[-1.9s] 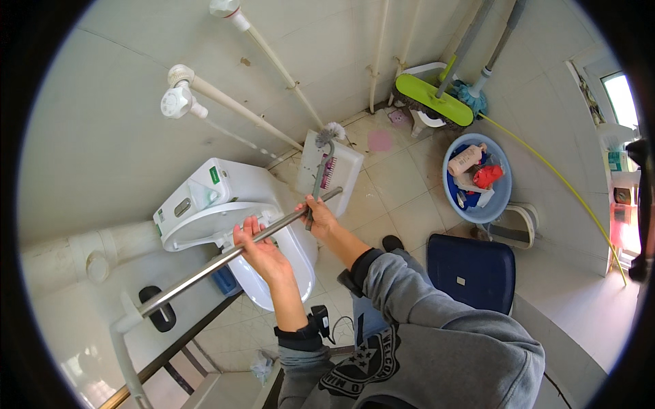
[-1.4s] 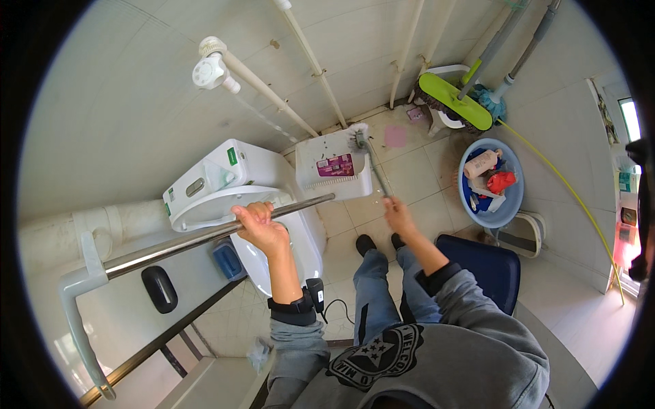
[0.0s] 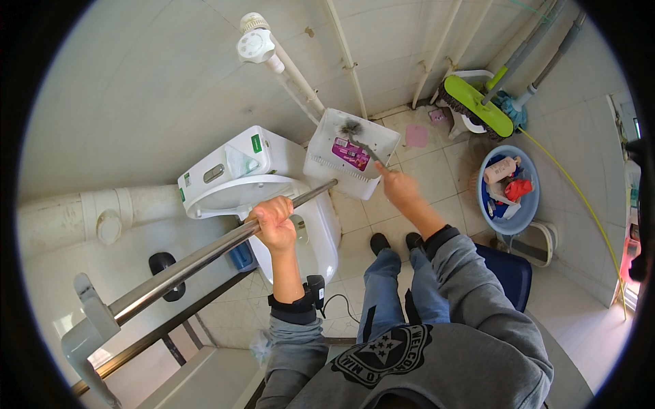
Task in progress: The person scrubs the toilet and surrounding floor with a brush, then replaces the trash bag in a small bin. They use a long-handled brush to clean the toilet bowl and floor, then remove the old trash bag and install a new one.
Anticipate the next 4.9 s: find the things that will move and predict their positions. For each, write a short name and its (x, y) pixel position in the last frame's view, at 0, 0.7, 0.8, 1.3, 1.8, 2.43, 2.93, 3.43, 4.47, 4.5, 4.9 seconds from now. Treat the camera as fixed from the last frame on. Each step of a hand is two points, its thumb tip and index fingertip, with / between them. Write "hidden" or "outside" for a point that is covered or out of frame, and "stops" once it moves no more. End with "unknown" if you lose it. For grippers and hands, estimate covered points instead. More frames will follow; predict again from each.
white long-handled dustpan: (349, 160) (346, 159) (348, 156) (367, 162) (353, 183) (332, 190) (307, 193) (333, 192) (386, 223) (385, 221) (387, 198)
gray toilet brush: (366, 148) (384, 175) (385, 173) (401, 182) (383, 158) (330, 100) (349, 117) (335, 126) (392, 192) (391, 192) (380, 191)
left hand: (254, 210)/(272, 223) (249, 214)/(263, 220) (252, 214)/(265, 222) (247, 218)/(266, 228) (238, 232)/(257, 243) (174, 270)/(212, 279) (172, 269)/(207, 279) (191, 262)/(224, 274) (272, 201)/(281, 227) (272, 200)/(280, 226) (249, 197)/(264, 224)
right hand: (387, 183)/(376, 167) (414, 202)/(400, 189) (411, 200)/(397, 187) (427, 211)/(415, 193) (403, 171)/(399, 163) (278, 70)/(255, 36) (268, 69)/(263, 38) (282, 80)/(284, 38) (397, 198)/(397, 191) (397, 198)/(396, 190) (381, 202)/(382, 194)

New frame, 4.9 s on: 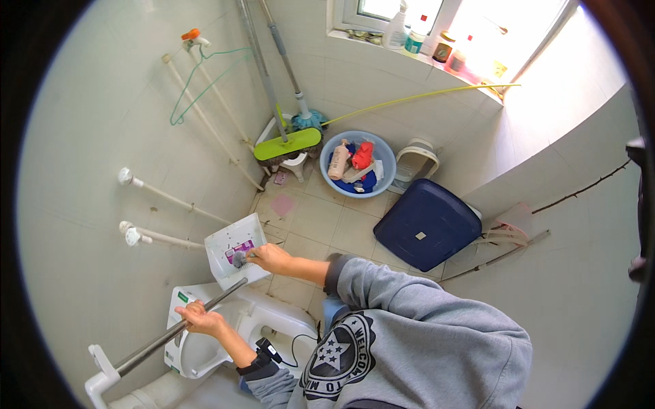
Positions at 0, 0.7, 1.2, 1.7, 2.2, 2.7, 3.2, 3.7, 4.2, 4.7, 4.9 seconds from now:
white long-handled dustpan: (236, 255) (239, 231) (237, 239) (240, 231) (240, 231) (239, 234) (229, 251) (211, 279) (209, 286) stops
gray toilet brush: (245, 257) (254, 241) (254, 209) (242, 211) (236, 213) (236, 216) (229, 230) (192, 270) (184, 284) stops
left hand: (175, 306)/(196, 318) (187, 289)/(207, 298) (196, 310)/(215, 310) (219, 324)/(232, 317) (224, 329)/(234, 321) (222, 329)/(233, 322) (215, 328)/(230, 323) (212, 309)/(223, 311) (217, 306)/(226, 307) stops
right hand: (249, 261)/(249, 257) (265, 241)/(264, 238) (269, 204)/(269, 204) (259, 201)/(259, 200) (252, 202)/(252, 202) (251, 205)/(251, 205) (236, 224)/(236, 221) (192, 269)/(191, 266) (180, 285)/(181, 283) (183, 285)/(186, 282) (186, 281)/(185, 276)

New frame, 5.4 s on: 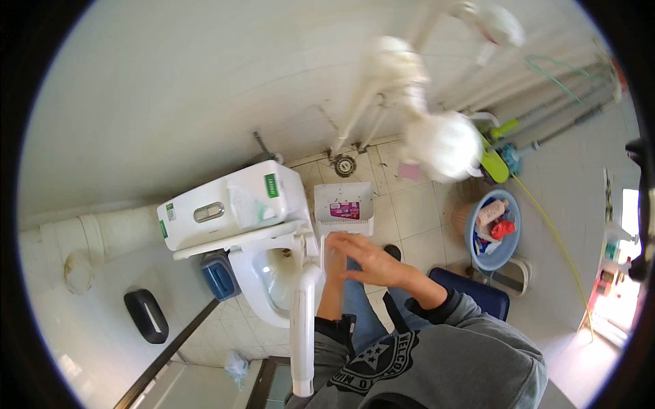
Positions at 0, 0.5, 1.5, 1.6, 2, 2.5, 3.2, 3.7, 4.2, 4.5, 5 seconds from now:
white long-handled dustpan: (344, 212) (365, 216) (418, 273) (420, 287) (422, 320) (423, 325) (412, 344) (406, 345) (406, 342) (408, 343) (409, 338)
red broom with metal handle: (394, 325) (394, 325) (394, 325) (394, 325) (394, 325) (430, 352) (377, 382) (372, 381) (388, 375) (416, 367) (421, 352)
left hand: (341, 237)/(344, 239) (375, 248)/(372, 242) (451, 312)/(446, 310) (454, 324)/(449, 322) (458, 353)/(456, 350) (454, 363)/(455, 361) (439, 379)/(440, 378) (434, 374)/(431, 376) (432, 371)/(434, 371) (434, 372)/(442, 367) (442, 377)/(449, 369)
right hand: (346, 260)/(336, 238) (403, 277)/(403, 266) (448, 359)/(449, 357) (448, 374)/(447, 373) (456, 374)/(456, 381) (460, 379)/(460, 379) outside outside (420, 401)/(418, 401) (439, 393)/(437, 394) (431, 386)/(432, 386)

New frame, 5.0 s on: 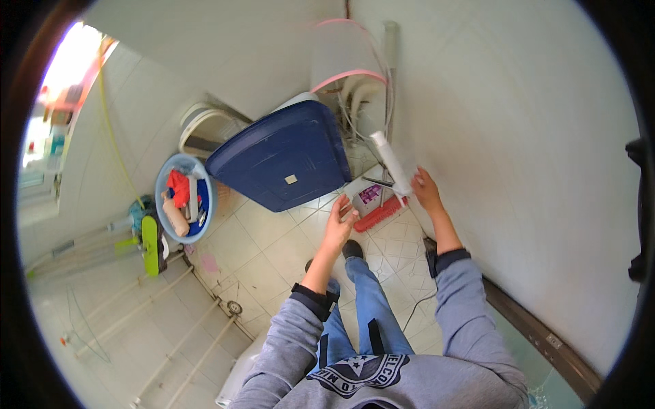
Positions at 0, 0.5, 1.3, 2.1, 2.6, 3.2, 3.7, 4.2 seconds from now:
left hand: (356, 213)/(345, 195) (304, 283)/(302, 272) (250, 360)/(251, 354) (208, 320)/(211, 318) (216, 311)/(217, 310) (228, 295)/(227, 298) (234, 293)/(233, 295) (236, 291)/(236, 292)
right hand: (411, 180)/(416, 169) (346, 279)/(342, 269) (254, 309)/(249, 301) (201, 280)/(198, 278) (212, 271)/(211, 269) (219, 256)/(219, 254) (208, 255)/(208, 254) (207, 257)/(207, 255)

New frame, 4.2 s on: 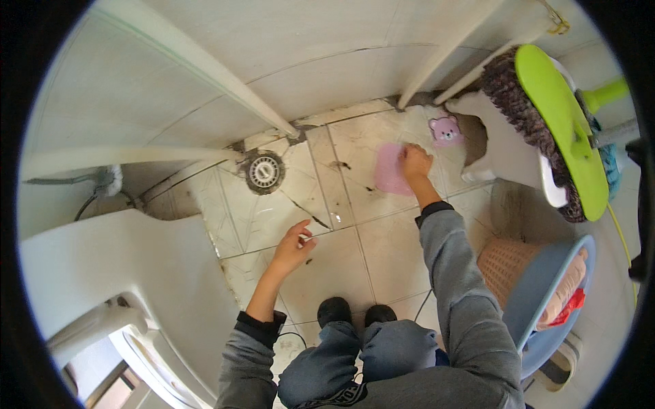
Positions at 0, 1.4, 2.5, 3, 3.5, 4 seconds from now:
pink square drain cover: (393, 169) (269, 183) (266, 175) stops
left hand: (316, 241)/(309, 221) (265, 265)/(259, 252) (308, 265)/(306, 249) (303, 355)/(301, 332) outside unknown
right hand: (404, 153)/(406, 152) (271, 175)/(268, 171) (346, 273)/(344, 261) (399, 332)/(405, 317) outside outside

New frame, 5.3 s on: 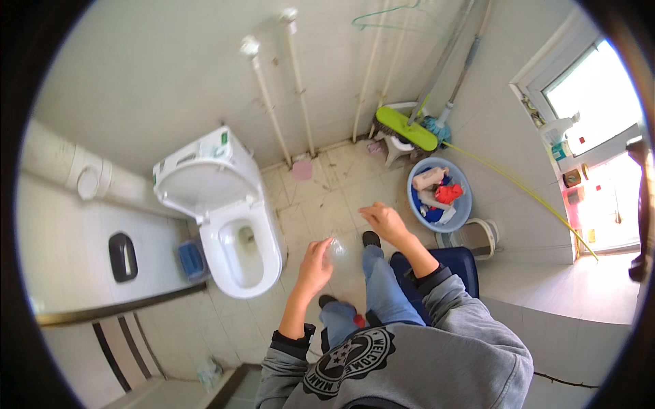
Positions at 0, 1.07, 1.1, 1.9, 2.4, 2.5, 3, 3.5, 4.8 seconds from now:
pale green and white cloth: (209, 149) (209, 149) (209, 149) hidden hidden hidden hidden hidden (174, 251)
left hand: (329, 261)/(330, 239) (405, 151)/(400, 146) (401, 155)/(397, 152) (300, 327)/(297, 321) (259, 365)/(255, 359) (256, 365)/(253, 359) (217, 334)/(216, 329) (185, 287)/(185, 278) (171, 267)/(172, 262)
right hand: (366, 216)/(363, 210) (406, 112)/(408, 105) (398, 124)/(398, 116) (299, 294)/(293, 291) (243, 323)/(240, 324) (242, 319)/(239, 319) (218, 291)/(218, 286) (199, 251)/(203, 246) (175, 255)/(178, 249)

